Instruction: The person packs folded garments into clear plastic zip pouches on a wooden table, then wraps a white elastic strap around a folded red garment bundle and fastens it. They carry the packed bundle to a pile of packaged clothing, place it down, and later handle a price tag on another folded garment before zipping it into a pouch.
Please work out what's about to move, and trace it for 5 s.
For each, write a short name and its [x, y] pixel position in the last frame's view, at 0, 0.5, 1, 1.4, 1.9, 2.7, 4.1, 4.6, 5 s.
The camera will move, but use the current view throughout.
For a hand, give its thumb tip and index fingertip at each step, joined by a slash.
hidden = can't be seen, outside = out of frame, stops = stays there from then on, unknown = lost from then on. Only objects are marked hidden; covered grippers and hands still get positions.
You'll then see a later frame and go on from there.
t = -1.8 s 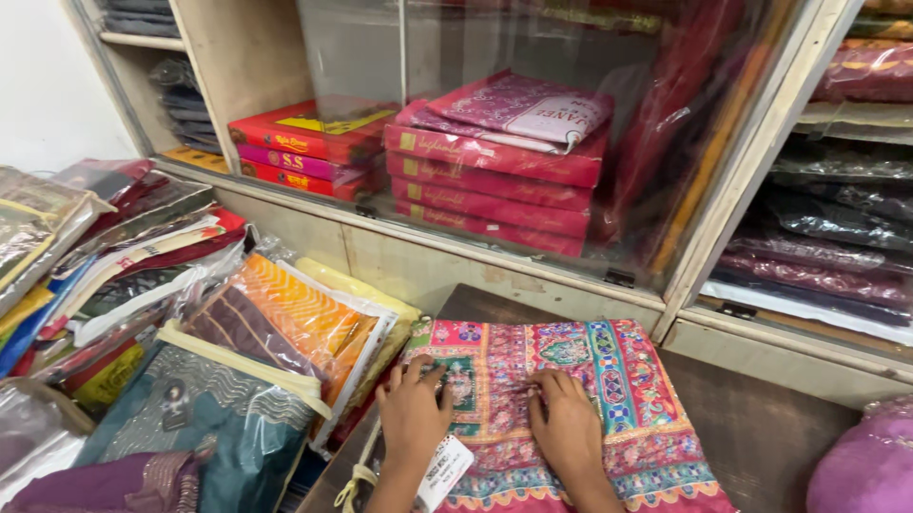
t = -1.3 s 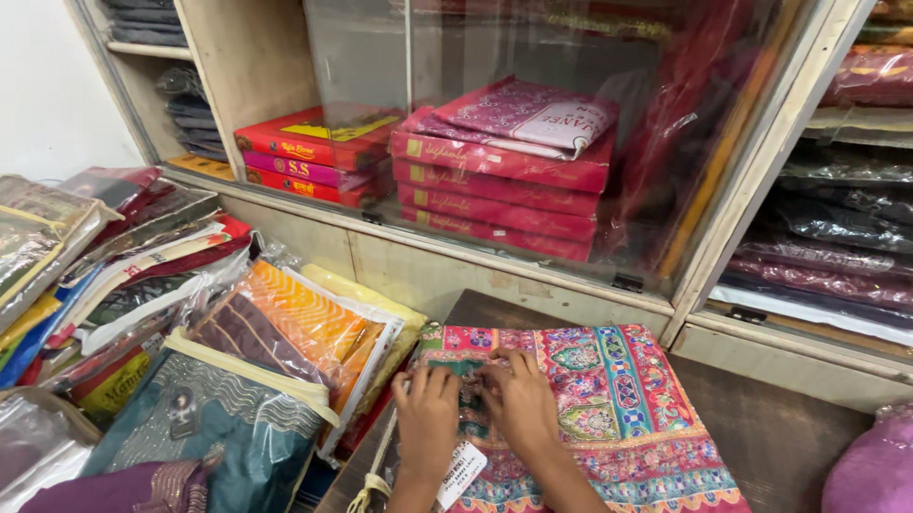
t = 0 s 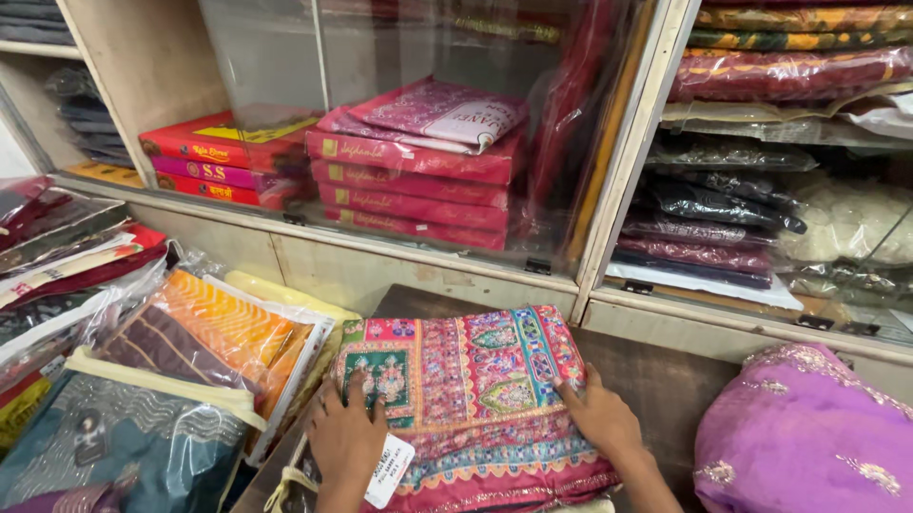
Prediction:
white price tag: [388, 470] [388, 470] [376, 425] [378, 440] [411, 417] [430, 456] [435, 443] hidden hidden
left hand: [380, 399]/[354, 367] [381, 436]/[343, 404] [378, 424]/[343, 389] [355, 416]/[361, 404] [380, 439]/[374, 419] [379, 436]/[368, 425] [410, 413]/[399, 387] [454, 362]/[475, 359] [403, 368]/[434, 369]
right hand: [560, 384]/[593, 366] [563, 397]/[589, 412] [561, 399]/[570, 412] [476, 400]/[489, 369] [406, 418]/[407, 408] [468, 424]/[464, 403] [530, 420]/[540, 337] [475, 367]/[484, 373] [473, 403]/[490, 374]

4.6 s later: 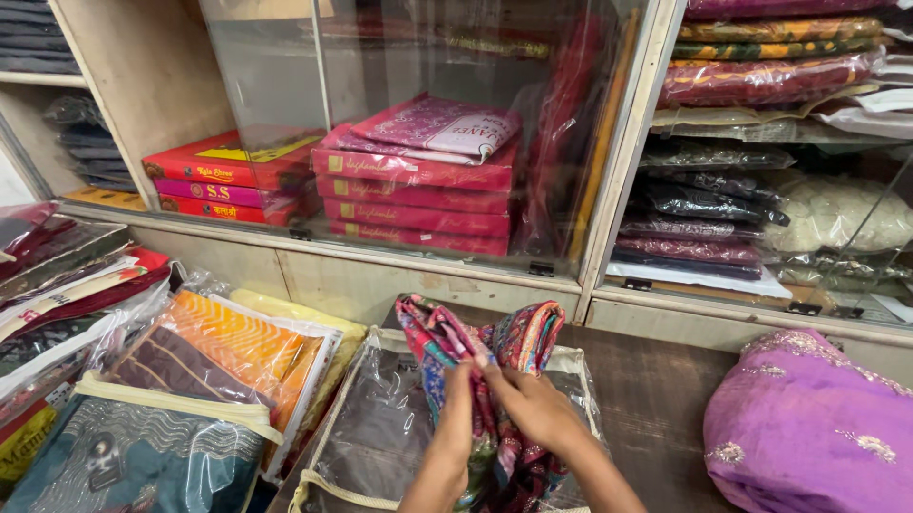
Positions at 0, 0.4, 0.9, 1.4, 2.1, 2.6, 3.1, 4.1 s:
pink multicolored patterned garment: [485, 392] [489, 400] [551, 384] [568, 413] [552, 405] [519, 394] [481, 401] [537, 386]
clear zip pouch with cream trim: [407, 427] [407, 427] [387, 419] [374, 410] [403, 378] [449, 335] [447, 367] [515, 364]
left hand: [469, 364]/[487, 362] [418, 373]/[447, 374] [459, 449]/[420, 411] [465, 431]/[458, 422] [446, 345]/[453, 330] [492, 352]/[502, 334] [511, 347]/[517, 333] [525, 384]/[540, 347]
right hand: [490, 367]/[496, 374] [487, 403]/[501, 376] [574, 378]/[572, 361] [620, 429]/[605, 403] [608, 415]/[597, 383] [563, 420]/[558, 395] [536, 451]/[527, 436] [573, 389]/[570, 371]

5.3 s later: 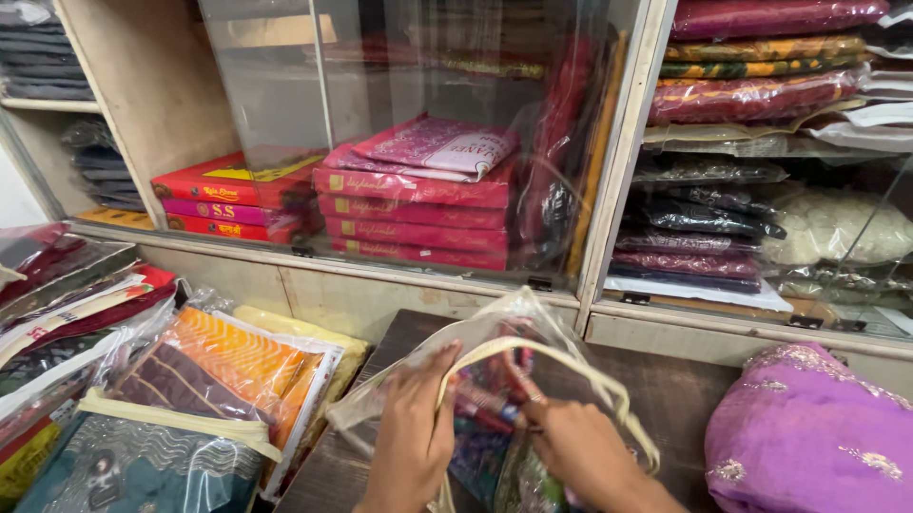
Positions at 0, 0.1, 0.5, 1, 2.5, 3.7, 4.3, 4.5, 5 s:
pink multicolored patterned garment: [506, 427] [502, 424] [502, 417] [493, 416] [498, 406] [449, 436] [443, 421] [443, 424] [463, 430]
clear zip pouch with cream trim: [478, 392] [477, 395] [473, 398] [472, 402] [487, 383] [442, 421] [442, 409] [441, 414] [457, 422]
left hand: [448, 385]/[457, 343] [470, 386]/[478, 350] [490, 420]/[493, 380] [517, 481]/[516, 439] [409, 482]/[391, 461] [506, 461]/[518, 410] [523, 432]/[555, 399] [516, 427]/[539, 395] [542, 447]/[558, 407]
right hand: [536, 439]/[527, 421] [533, 434]/[529, 426] [542, 401]/[548, 354] [515, 390]/[518, 342] [449, 494]/[422, 444] [560, 473]/[597, 446] [546, 434]/[547, 416] [558, 429]/[557, 422] [519, 407]/[527, 377]

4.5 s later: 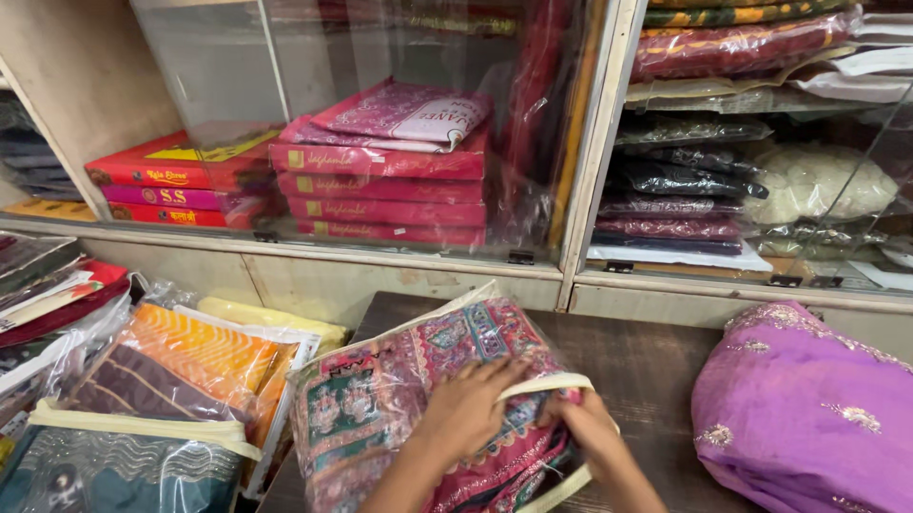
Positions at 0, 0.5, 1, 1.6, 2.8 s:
pink multicolored patterned garment: [428, 406] [448, 411] [436, 418] [482, 412] [493, 395]
clear zip pouch with cream trim: [425, 396] [442, 403] [436, 411] [481, 402] [494, 381]
left hand: [503, 405]/[524, 371] [529, 422]/[543, 381] [594, 436]/[607, 387] [476, 483]/[492, 421] [379, 485]/[376, 464]
right hand: [544, 401]/[543, 394] [504, 384]/[511, 352] [503, 407]/[527, 369] [524, 354]/[545, 317] [431, 510]/[397, 458]

